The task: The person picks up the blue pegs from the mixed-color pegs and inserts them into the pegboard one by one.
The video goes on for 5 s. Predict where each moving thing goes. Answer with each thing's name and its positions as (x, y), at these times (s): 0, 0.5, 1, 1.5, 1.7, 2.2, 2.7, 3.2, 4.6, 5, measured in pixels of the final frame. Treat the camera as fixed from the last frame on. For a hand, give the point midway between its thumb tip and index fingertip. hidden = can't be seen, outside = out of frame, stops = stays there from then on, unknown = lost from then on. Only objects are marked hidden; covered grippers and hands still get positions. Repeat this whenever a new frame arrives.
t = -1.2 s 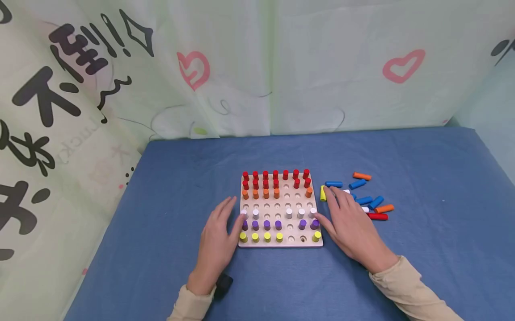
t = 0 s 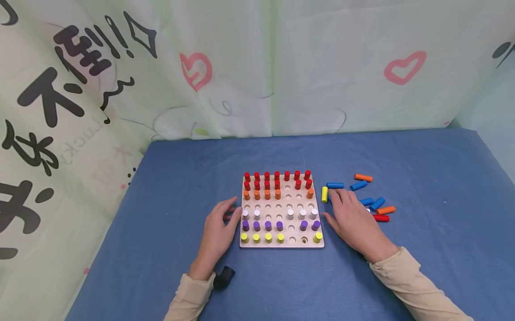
blue cylindrical peg: hidden hidden hidden (330, 200) (330, 200) (331, 199) (333, 197) (331, 194) (313, 189) (308, 190)
right hand: (331, 204) (333, 203) (334, 203) (333, 201) (333, 201) (336, 200) (337, 197) (334, 196) (316, 193) (310, 194)

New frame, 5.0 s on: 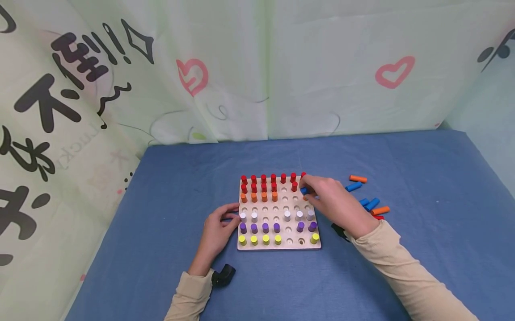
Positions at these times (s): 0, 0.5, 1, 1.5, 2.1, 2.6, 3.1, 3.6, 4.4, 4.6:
blue cylindrical peg: (304, 191) (298, 192) (291, 191) (283, 191) (277, 192) (270, 193) (262, 194) (255, 196) (248, 199) (246, 200)
right hand: (307, 195) (301, 195) (294, 194) (288, 193) (282, 194) (275, 196) (266, 197) (261, 198) (253, 201) (252, 202)

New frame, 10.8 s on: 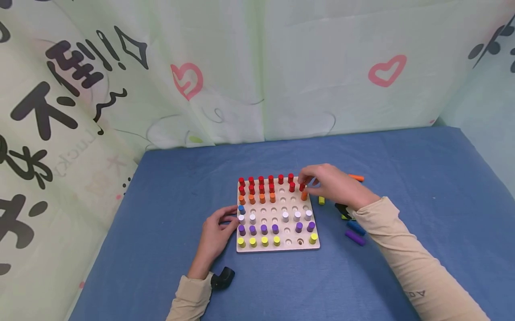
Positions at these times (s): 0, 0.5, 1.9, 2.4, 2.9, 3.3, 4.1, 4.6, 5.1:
blue cylindrical peg: (328, 186) (328, 186) (328, 186) (326, 185) (325, 186) (324, 184) (318, 179) (310, 177) (302, 179)
right hand: (308, 189) (316, 186) (329, 186) (328, 186) (328, 186) (327, 184) (321, 180) (314, 179) (306, 181)

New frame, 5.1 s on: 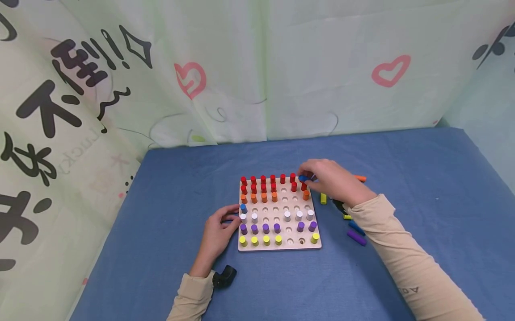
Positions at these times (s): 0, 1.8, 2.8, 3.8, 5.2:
blue cylindrical peg: (304, 178) (273, 191) (262, 197) (255, 203) (252, 208)
right hand: (308, 181) (278, 195) (268, 199) (261, 205) (259, 209)

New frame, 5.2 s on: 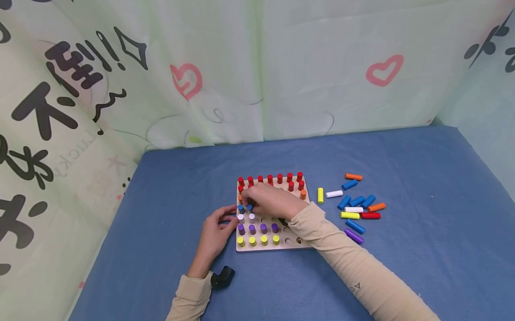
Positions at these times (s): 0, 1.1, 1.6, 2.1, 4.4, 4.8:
right hand: (256, 209) (260, 207) (265, 206) (273, 202) (329, 197) (337, 200)

